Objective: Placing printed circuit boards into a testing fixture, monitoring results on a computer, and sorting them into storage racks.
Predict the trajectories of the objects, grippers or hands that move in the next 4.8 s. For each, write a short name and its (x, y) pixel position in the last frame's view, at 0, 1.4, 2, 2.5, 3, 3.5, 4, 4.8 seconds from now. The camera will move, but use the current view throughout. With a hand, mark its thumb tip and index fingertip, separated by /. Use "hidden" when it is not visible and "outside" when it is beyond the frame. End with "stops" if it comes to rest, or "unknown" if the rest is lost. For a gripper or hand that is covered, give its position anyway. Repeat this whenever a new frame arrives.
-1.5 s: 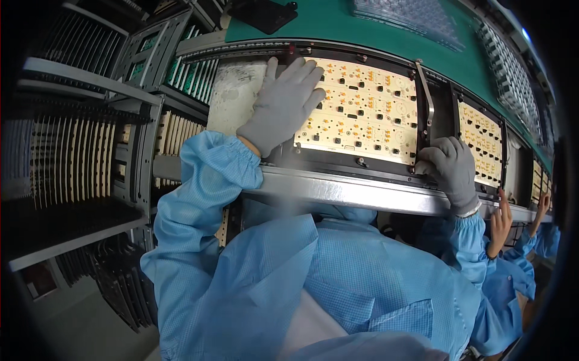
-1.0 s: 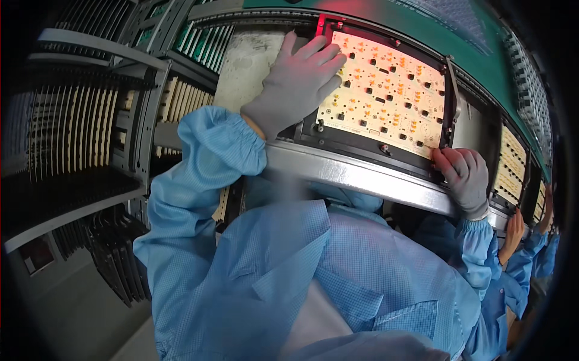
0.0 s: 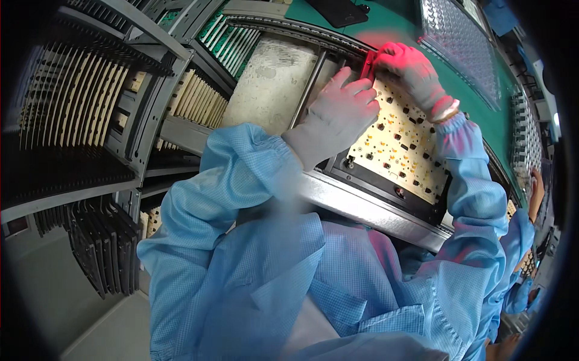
cream printed circuit board: (401, 144) hidden hidden hidden hidden (469, 169) (469, 169) (457, 179)
black board carrier fixture: (398, 147) hidden hidden hidden hidden (470, 172) (470, 172) (455, 181)
stack of black carrier fixtures: hidden outside (243, 348) (253, 318) (147, 358) (94, 309) hidden hidden
black board carrier fixture: hidden hidden hidden hidden hidden hidden (132, 321) (319, 129)
left hand: (367, 116)/(370, 108) (216, 326)/(207, 332) (261, 354)/(259, 345) (291, 324)/(289, 317) outside/(182, 349) (104, 322)/(103, 314) outside/(136, 352) (241, 131)/(240, 120)
right hand: (382, 73)/(378, 63) (230, 148)/(215, 150) (214, 186)/(209, 185) (227, 295)/(232, 291) (125, 325)/(115, 298) (74, 274)/(80, 231) outside/(93, 301) (413, 155)/(415, 125)

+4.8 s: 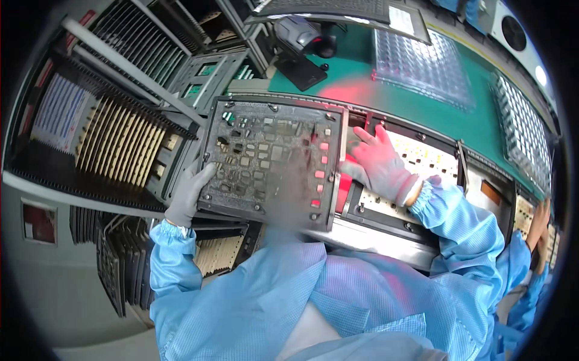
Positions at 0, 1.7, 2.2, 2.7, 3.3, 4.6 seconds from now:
cream printed circuit board: (414, 173) (452, 192) stops
black board carrier fixture: (412, 176) (452, 193) stops
black board carrier fixture: (272, 162) (319, 144) (311, 145) (309, 152) (347, 203) (334, 164)
cream printed circuit board: hidden hidden hidden hidden (330, 126) (354, 108)
right hand: (342, 163)/(349, 140) (350, 173)/(368, 139) (349, 171)/(364, 142) (360, 172)/(376, 139) (355, 194)/(363, 181) (384, 151)/(369, 132)

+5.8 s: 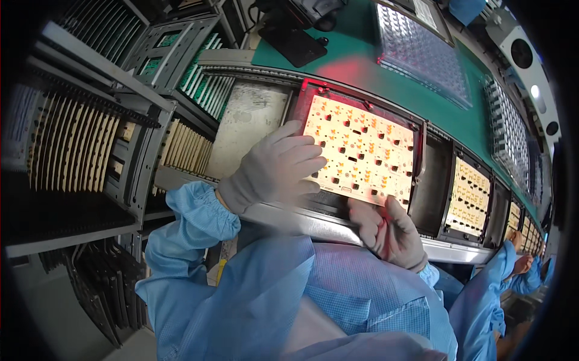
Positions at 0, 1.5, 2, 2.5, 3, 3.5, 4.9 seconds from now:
black board carrier fixture: (359, 153) (361, 141) (357, 148) (357, 148) (355, 154) (363, 156) (377, 164)
cream printed circuit board: (358, 151) (362, 138) (358, 146) (359, 145) (356, 152) (364, 154) (377, 163)
small silver metal component: hidden hidden hidden hidden hidden (487, 91) (406, 132)
left hand: (319, 186)/(324, 160) (299, 166)/(296, 156) (335, 89)/(333, 78) (336, 82)/(342, 77) (327, 91)/(335, 87) (339, 91)/(350, 85) (365, 140)/(370, 115)
right hand: (396, 200)/(369, 189) (413, 102)/(423, 111) (380, 203)/(395, 207) (502, 112)/(500, 104) (491, 110)/(489, 108) (490, 92)/(494, 92) (415, 140)/(417, 126)

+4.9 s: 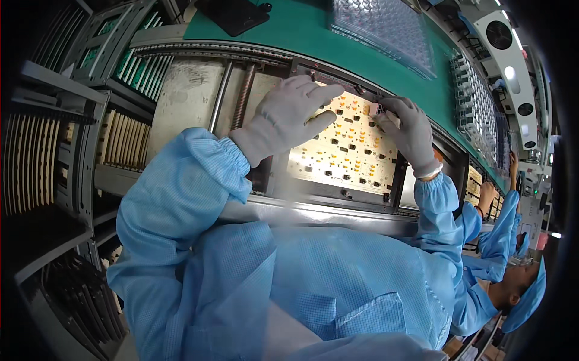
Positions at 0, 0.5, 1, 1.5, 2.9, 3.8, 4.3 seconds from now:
black board carrier fixture: (344, 144) (344, 144) (348, 146) (348, 141) (328, 134) (329, 144) (364, 140)
cream printed circuit board: (345, 143) (346, 143) (349, 145) (350, 140) (333, 133) (333, 142) (367, 133)
small silver metal component: (375, 109) (378, 112) (382, 116) (385, 109) hidden (360, 115) hidden
left hand: (331, 118)/(336, 91) (325, 113)/(333, 87) (327, 116)/(333, 92) (324, 114)/(330, 90) (358, 104)/(359, 90) (358, 116)/(360, 101) (143, 205)/(134, 192)
right hand: (384, 118)/(386, 103) (387, 121)/(387, 105) (387, 116)/(390, 103) (384, 110)/(388, 105) (394, 125)/(388, 118) (400, 131)/(391, 128) (306, 163)/(298, 129)

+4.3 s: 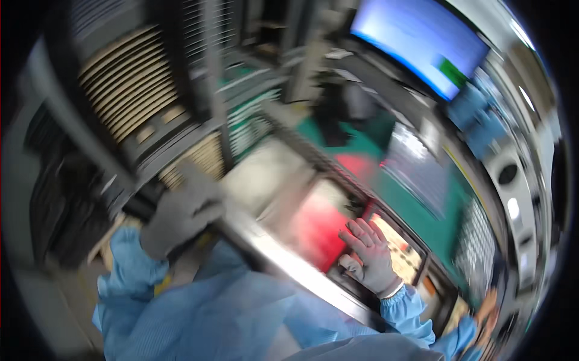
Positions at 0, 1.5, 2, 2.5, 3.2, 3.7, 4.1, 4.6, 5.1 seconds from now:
black board carrier fixture: (392, 255) (433, 302) stops
cream printed circuit board: (395, 251) (433, 302) stops
black board carrier fixture: hidden (81, 244) (167, 164) (309, 210) (321, 218) (324, 221) (325, 221) (329, 226) (350, 239)
left hand: (219, 210)/(219, 196) (47, 295)/(45, 276) (62, 209)/(60, 176) (230, 173)/(238, 164) (284, 173)/(281, 174) (282, 179)/(281, 178) (285, 184)/(284, 185) (91, 25)/outside (130, 8)/(128, 10)
right hand: (345, 258)/(349, 234) (164, 315)/(160, 271) (281, 282)/(269, 253) (384, 222)/(409, 201) (383, 224)/(387, 209) (381, 230)/(392, 218) (379, 231)/(390, 222) (380, 247)/(403, 236) (401, 267)/(420, 250)

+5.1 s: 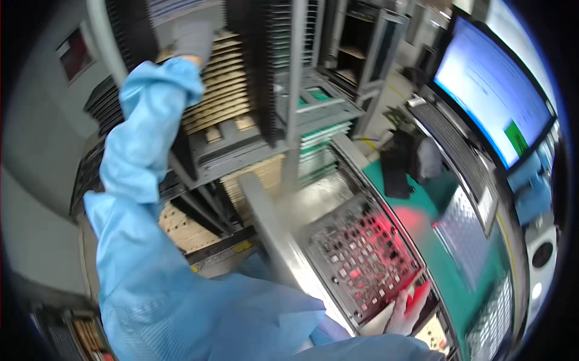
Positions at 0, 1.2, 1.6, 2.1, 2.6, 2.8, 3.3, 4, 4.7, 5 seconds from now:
black board carrier fixture: (362, 257) (363, 243) (363, 243) (351, 256) (371, 251) (371, 251) (371, 251) (370, 252) (368, 255) (366, 259)
cream printed circuit board: (201, 43) (327, 142) (396, 238) (409, 229) (365, 259) (372, 254) (376, 252) (369, 252) (370, 255) (367, 257)
left hand: (202, 30)/(200, 31) (275, 163)/(279, 149) (363, 255)/(369, 247) (338, 207)/(345, 199) (335, 242)/(347, 232) (335, 258)/(347, 250) (343, 259)/(359, 250) (314, 245)/(325, 240) (362, 215)/(373, 201) (365, 212)/(373, 195)
right hand: (405, 294)/(428, 282) (372, 281)/(373, 265) (382, 283)/(374, 269) (406, 276)/(407, 253) (357, 305)/(354, 296) (372, 293)/(369, 276) (381, 290)/(365, 268) (384, 315)/(400, 309) (421, 267)/(429, 262) (418, 260)/(419, 270)

